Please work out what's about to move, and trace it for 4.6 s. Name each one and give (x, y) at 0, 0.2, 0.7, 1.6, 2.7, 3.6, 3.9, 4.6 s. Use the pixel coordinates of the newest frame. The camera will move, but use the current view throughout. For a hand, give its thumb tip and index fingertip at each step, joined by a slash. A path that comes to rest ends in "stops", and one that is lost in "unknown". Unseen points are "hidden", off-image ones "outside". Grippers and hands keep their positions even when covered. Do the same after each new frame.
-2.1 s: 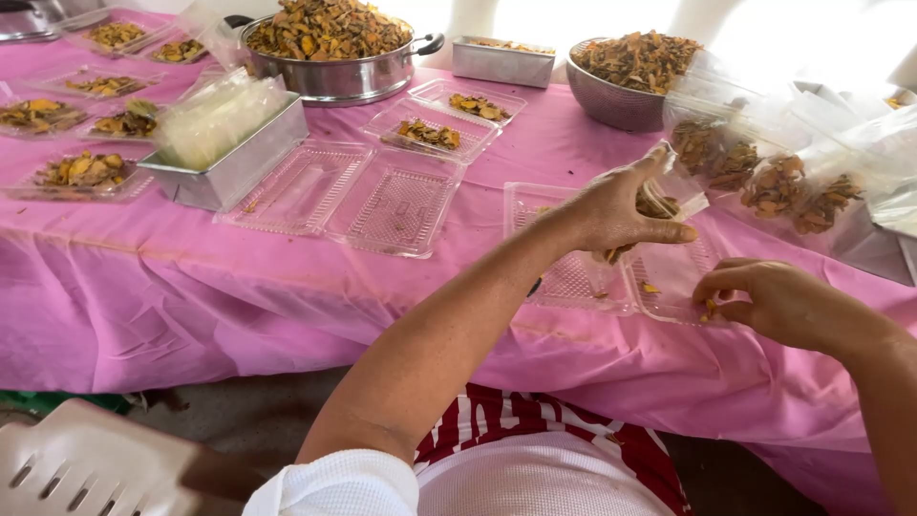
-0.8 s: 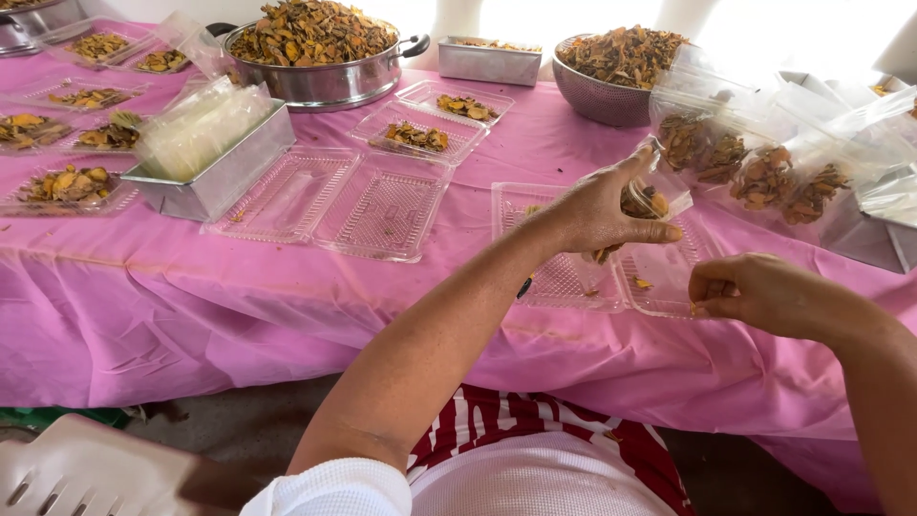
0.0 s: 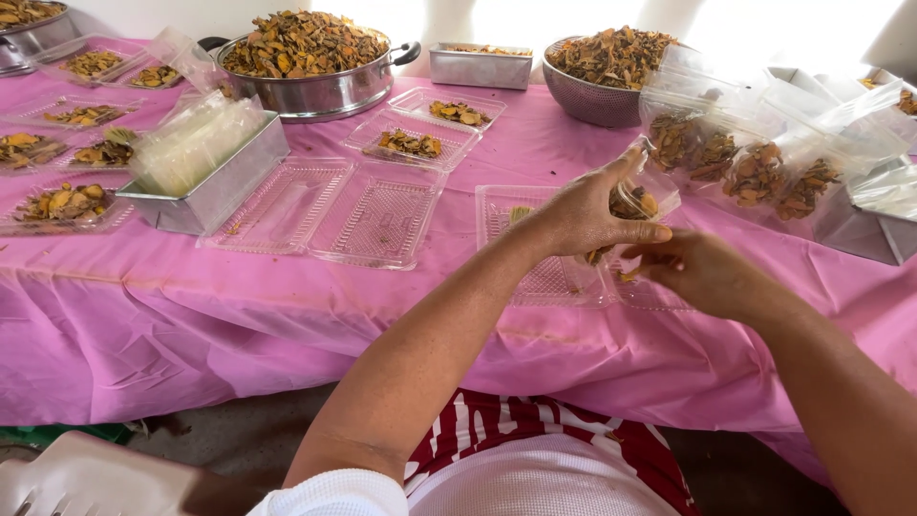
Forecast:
small zip bag of dried slices: (630, 208) (630, 205) (636, 205) (631, 208) (648, 200) (672, 227) (689, 214) (680, 234)
left hand: (664, 239)/(640, 141) (665, 236)/(641, 134) (669, 238)/(643, 141) (664, 241)/(639, 145) (683, 223)/(665, 131) (675, 181)/(684, 164) (696, 158)/(711, 140) (703, 177)/(718, 162)
right hand: (647, 273)/(624, 264) (633, 289)/(621, 293) (636, 278)/(629, 282) (635, 308)/(644, 313) (680, 203)/(673, 192) (726, 217)/(722, 214) (757, 198)/(758, 191) (770, 219)/(768, 208)

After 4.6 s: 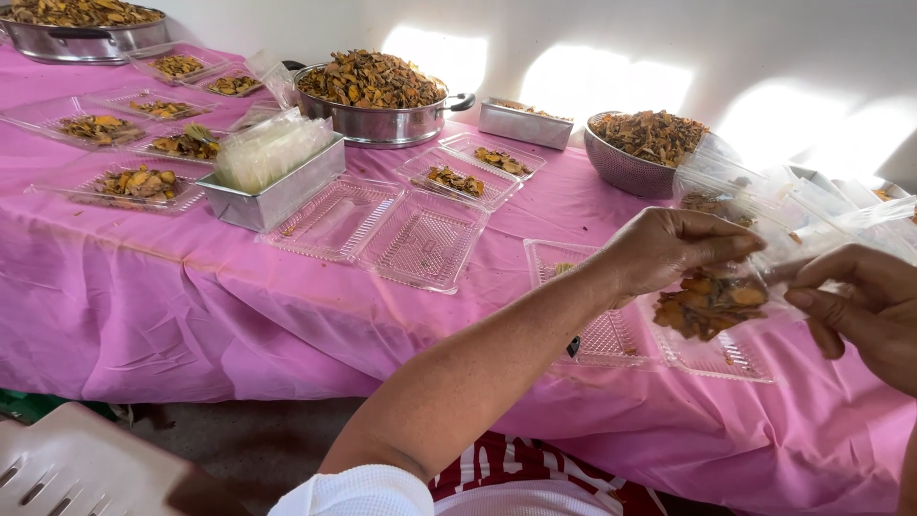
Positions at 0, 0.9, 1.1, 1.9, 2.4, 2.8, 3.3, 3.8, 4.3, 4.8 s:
small zip bag of dried slices: (714, 298) (699, 300) (711, 305) (736, 305) (712, 321) (730, 317) (734, 317) (739, 335) (726, 330) (716, 322)
left hand: (743, 249)/(758, 238) (730, 256)/(735, 245) (729, 250)/(735, 243) (730, 268)/(733, 257) (736, 288)/(743, 279) (740, 275)/(745, 268) (742, 271)/(745, 263) (741, 296)/(740, 288) (738, 287)/(739, 281) (738, 285)/(733, 275)
right hand: (800, 297)/(799, 287) (776, 310)/(752, 290) (786, 298)/(785, 263) (786, 299)/(818, 249) (767, 341)/(739, 319) (796, 320)/(786, 308) (785, 300)/(814, 262) (771, 308)/(808, 278) (769, 308)/(780, 272) (755, 306)/(751, 290)

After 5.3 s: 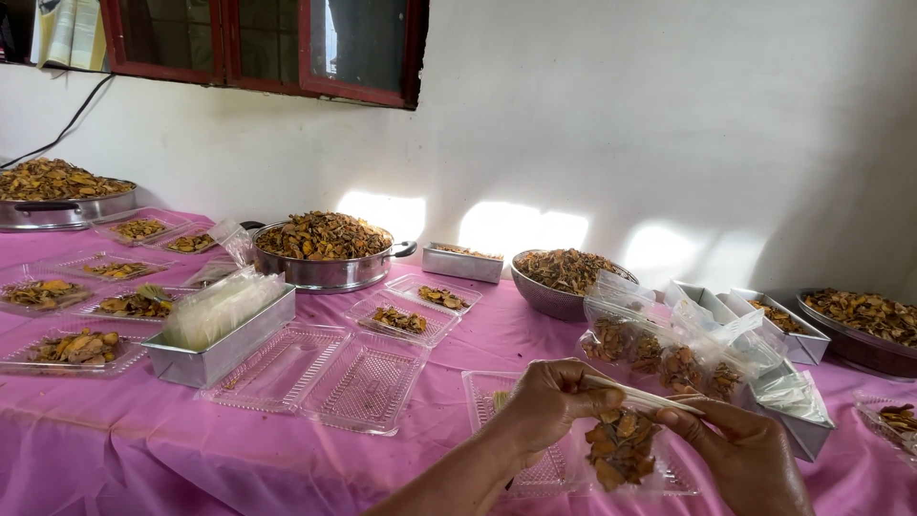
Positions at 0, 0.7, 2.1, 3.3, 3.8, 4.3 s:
small zip bag of dried slices: (623, 441) (631, 449) (646, 421) (704, 392) (694, 382) (694, 382)
left hand: (618, 400)/(616, 391) (601, 407)/(619, 402) (590, 463)/(574, 452) (513, 491)/(523, 460) (385, 469)/(386, 440) (418, 504)/(410, 462)
right hand: (671, 423)/(661, 409) (680, 433)/(680, 411) (653, 468)/(663, 459) (731, 412)/(728, 407) (754, 399)/(754, 428) (521, 495)/(502, 443)

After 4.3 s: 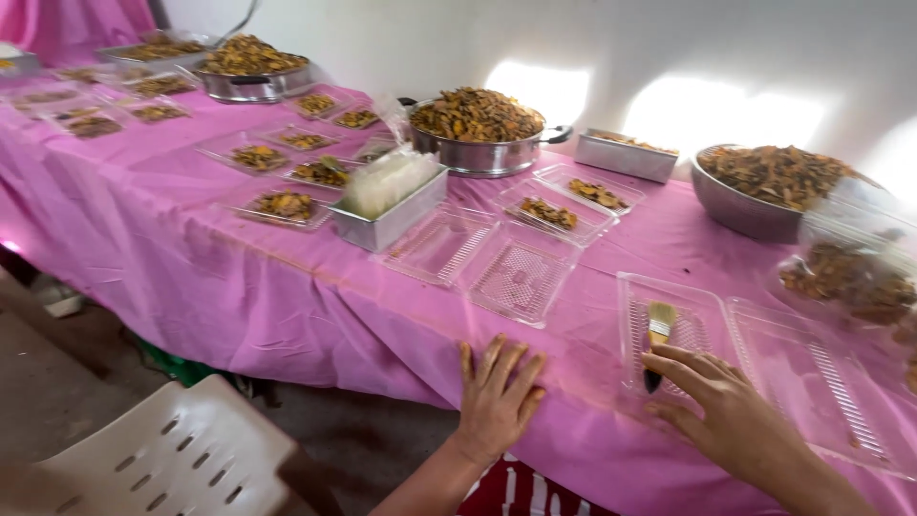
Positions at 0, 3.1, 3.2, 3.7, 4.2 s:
empty clear clamshell container: (738, 358) (502, 262) (505, 266) (559, 310) (559, 310)
yellow-handled brush: (658, 341) (896, 374) (906, 376) outside outside
left hand: (547, 393)/(543, 354) (414, 283)/(461, 276) (405, 288)/(458, 278) (622, 232)/(639, 229) (601, 283)/(603, 252)
right hand: (654, 411)/(643, 358) (906, 386)/(908, 372) (916, 389)/(915, 374) outside outside

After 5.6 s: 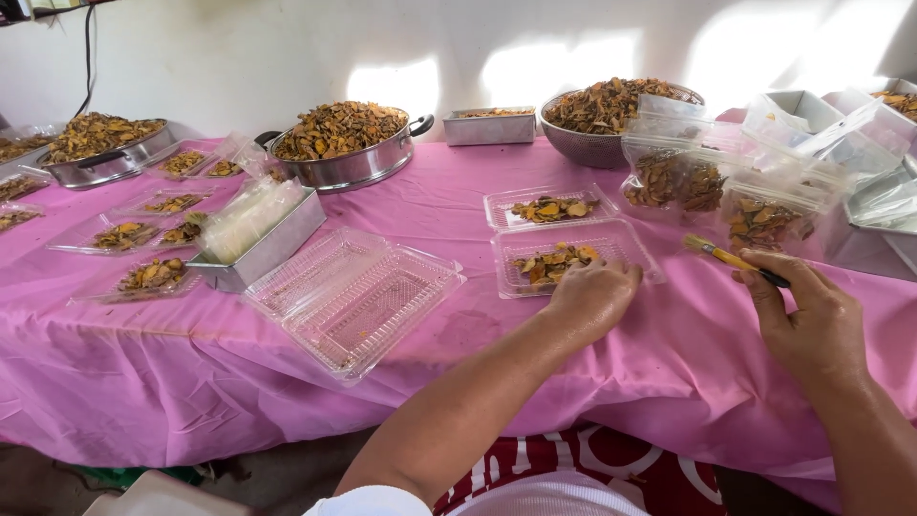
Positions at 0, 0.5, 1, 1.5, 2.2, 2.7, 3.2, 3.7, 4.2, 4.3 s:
empty clear clamshell container: (354, 297) (354, 297) (351, 258) stops
yellow-handled brush: (734, 261) (738, 264) (733, 268) (735, 266) (761, 259) (777, 262) (676, 302) (702, 287) (726, 322) (734, 313)
clear clamshell container with dried slices: (562, 231) (552, 269) (552, 269) (552, 269) (552, 269) (552, 269) (558, 289) (552, 299) stops
left hand: (614, 300)/(627, 288) (526, 377)/(533, 311) (412, 309)/(397, 264) (532, 341)/(564, 312) (576, 316)/(589, 313) (600, 296)/(615, 317) (515, 281)/(507, 245) (548, 335)/(498, 284) (558, 332)/(502, 288) (559, 335)/(503, 290)
right hand: (749, 276)/(749, 255) (757, 275)/(755, 255) (749, 276)/(748, 259) (752, 273)/(751, 255) (836, 270)/(811, 249) (830, 269)/(828, 250) (684, 307)/(693, 288) (694, 291)/(697, 269) (733, 312)/(726, 304) (740, 316)/(746, 292)

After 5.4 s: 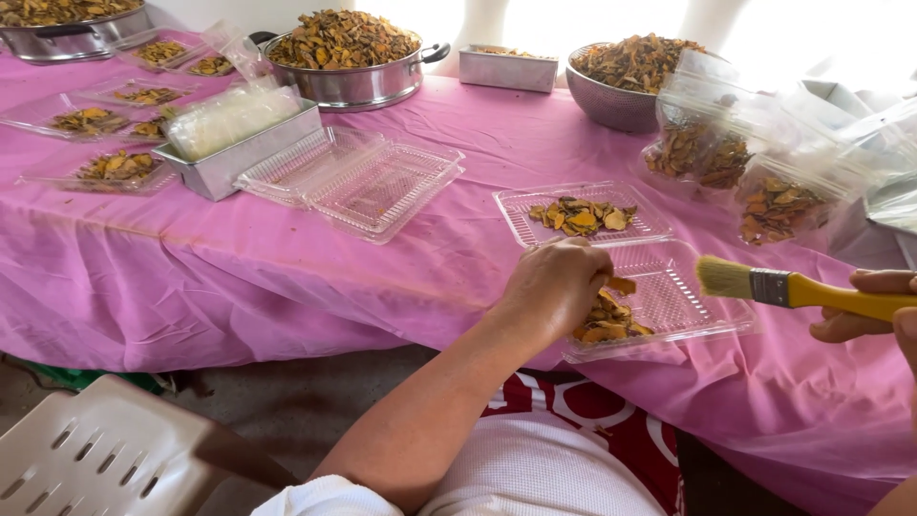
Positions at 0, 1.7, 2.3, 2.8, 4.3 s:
yellow-handled brush: (824, 294) hidden (769, 273) (851, 236) (813, 267)
long orange dried slice: (619, 284) (684, 277) stops
small dried slice: hidden hidden (634, 244) (671, 242) hidden
left hand: (600, 273)/(604, 288) (608, 277)/(614, 291) (636, 249)/(635, 249) (664, 241)/(667, 250) (617, 259)/(605, 258)

